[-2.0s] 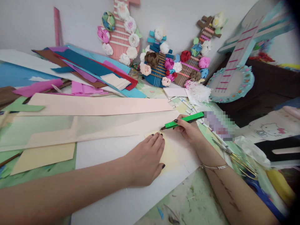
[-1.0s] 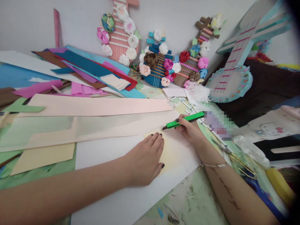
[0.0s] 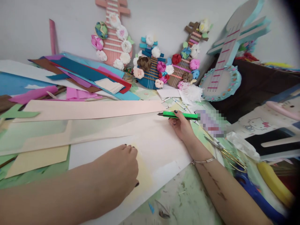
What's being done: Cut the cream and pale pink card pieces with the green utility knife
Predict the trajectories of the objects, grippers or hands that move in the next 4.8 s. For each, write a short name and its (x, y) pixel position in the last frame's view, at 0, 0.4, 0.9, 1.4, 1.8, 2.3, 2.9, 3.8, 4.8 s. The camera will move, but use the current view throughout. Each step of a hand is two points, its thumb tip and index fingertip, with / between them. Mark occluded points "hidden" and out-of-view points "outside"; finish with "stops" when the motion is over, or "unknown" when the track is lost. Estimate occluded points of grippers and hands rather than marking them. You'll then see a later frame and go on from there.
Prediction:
green utility knife: (179, 116) (183, 115) (188, 112) (203, 108) (211, 106) (216, 104) (162, 130) (165, 141) (157, 145)
large pale pink paper sheet: (150, 129) (150, 129) (153, 127) (155, 125) (157, 124) (156, 115) (149, 111) (151, 111) (151, 106)
left hand: (134, 177)/(129, 173) (158, 165)/(159, 152) (155, 149)/(160, 149) (155, 142)/(160, 142) (157, 134)/(158, 136) (155, 120)/(154, 120) (145, 114)/(144, 115) (142, 114)/(143, 114) (142, 111)/(144, 110)
right hand: (175, 111)/(176, 114) (178, 110)/(180, 112) (185, 107)/(186, 110) (200, 101)/(198, 106) (208, 99)/(206, 102) (214, 97)/(209, 100) (168, 136)/(169, 137) (171, 157)/(161, 151) (165, 161)/(147, 135)

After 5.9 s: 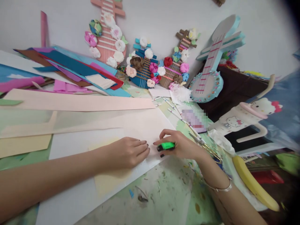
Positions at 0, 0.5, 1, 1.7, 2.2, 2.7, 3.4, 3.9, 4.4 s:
green utility knife: (167, 146) (164, 159) (164, 159) (164, 155) (166, 154) (168, 151) (169, 154) (171, 152) (168, 145)
large pale pink paper sheet: (141, 126) (143, 125) (142, 124) (142, 124) (142, 123) (142, 123) (141, 123) (142, 121) (141, 119)
left hand: (143, 154)/(151, 154) (144, 152)/(151, 150) (143, 152)/(150, 151) (141, 149)/(148, 147) (142, 148)/(148, 145) (138, 147)/(146, 144) (138, 156)/(146, 140) (137, 160)/(146, 140) (138, 160)/(143, 135)
right hand: (161, 153)/(158, 148) (159, 150)/(155, 148) (159, 150)/(155, 148) (160, 146)/(159, 147) (162, 145)/(158, 142) (165, 141)/(161, 142) (167, 155)/(156, 138) (167, 153)/(157, 136) (165, 147)/(156, 133)

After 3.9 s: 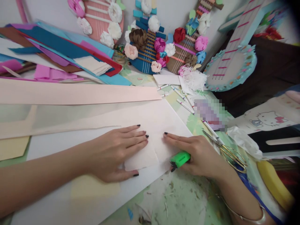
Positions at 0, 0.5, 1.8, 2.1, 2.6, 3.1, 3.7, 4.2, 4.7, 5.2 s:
green utility knife: (181, 159) (178, 148) (171, 141) (170, 141) (163, 138) (164, 139) stops
large pale pink paper sheet: (144, 118) (142, 115) (138, 114) (137, 114) (136, 113) (138, 113) (140, 117) (140, 116) (141, 112) (141, 111)
left hand: (137, 171)/(150, 143) (137, 172)/(146, 136) (134, 156)/(145, 132) (133, 158)/(145, 133) (133, 156)/(145, 133) (132, 163)/(145, 133) (138, 163)/(147, 148) (135, 118)/(131, 123) (135, 105)/(129, 108) (134, 105)/(136, 99)
right hand: (176, 159)/(163, 137) (174, 151)/(163, 132) (163, 146)/(158, 126) (163, 146)/(157, 126) (158, 143)/(150, 124) (159, 144)/(150, 124) (161, 145)/(152, 125) stops

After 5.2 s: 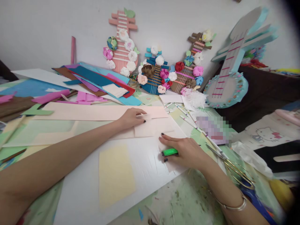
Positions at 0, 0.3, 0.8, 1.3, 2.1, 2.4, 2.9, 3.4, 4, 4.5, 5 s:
green utility knife: (171, 152) (178, 142) (177, 138) (176, 156) (176, 148) (190, 137) (180, 138) (176, 136) (185, 129) (152, 151) (153, 150)
left hand: (144, 120)/(146, 116) (144, 120)/(146, 111) (143, 119)/(145, 111) (173, 150)/(169, 160) (178, 157)/(179, 175) (159, 150)/(164, 150) (144, 133)/(150, 136) (145, 129)/(150, 130) (145, 134)/(150, 138) (146, 135)/(150, 134) (142, 131)/(149, 128)
right hand: (169, 156)/(159, 139) (171, 146)/(172, 129) (180, 143)/(174, 138) (164, 160)/(160, 163) (182, 135)/(174, 129) (187, 130)/(184, 130) (184, 143)/(181, 139) (182, 140)/(175, 134) (184, 135)/(183, 133) (160, 152)/(148, 139) (160, 153)/(148, 138)

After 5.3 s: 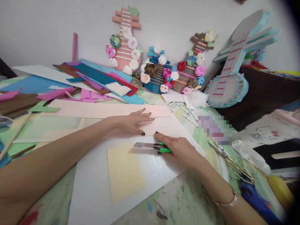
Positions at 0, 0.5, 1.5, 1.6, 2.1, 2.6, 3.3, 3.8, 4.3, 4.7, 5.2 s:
green utility knife: (158, 148) (159, 148) (159, 149) (159, 149) (159, 149) (158, 148) (159, 148) (187, 130) (179, 135) (179, 134) (176, 134)
left hand: (143, 134)/(154, 120) (139, 144)/(153, 128) (134, 144)/(140, 137) (134, 142)/(137, 140) (135, 142)/(139, 142) (136, 143)/(146, 141) (140, 143)/(147, 143) (151, 120)/(154, 121) (151, 123)/(156, 125) (150, 122)/(155, 123) (153, 125)/(156, 124)
right hand: (165, 151)/(154, 136) (166, 151)/(155, 137) (166, 151)/(155, 136) (166, 151)/(155, 136) (165, 151)/(155, 138) (165, 151)/(156, 138) (165, 151)/(156, 139) (186, 138)/(187, 131) (185, 140)/(181, 135) (185, 138)/(180, 134) (184, 137)/(175, 132)

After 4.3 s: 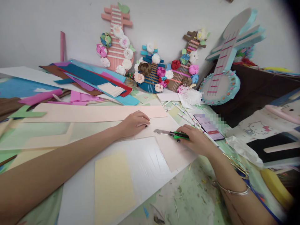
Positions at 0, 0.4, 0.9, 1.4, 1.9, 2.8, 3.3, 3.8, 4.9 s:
green utility knife: (175, 134) (175, 133) (172, 134) (173, 133) (170, 130) (172, 131) (168, 131) (167, 132) (171, 137)
large pale pink paper sheet: (149, 128) (149, 128) (148, 129) (148, 127) (147, 126) (148, 125) (149, 122) (149, 122) (151, 128)
left hand: (145, 124)/(151, 126) (145, 122)/(150, 124) (148, 126)/(151, 125) (145, 122)/(147, 120) (144, 122)/(145, 120) (140, 117)/(144, 116) (142, 119)/(142, 116) (139, 116)/(140, 113) (150, 129)/(159, 129)
right hand: (181, 139)/(177, 135) (181, 138)/(176, 134) (179, 137)/(171, 132) (181, 135)/(170, 130) (177, 131)/(167, 128) (179, 134)/(169, 128) (174, 132)/(163, 128) (174, 132)/(163, 128) (177, 136)/(161, 133)

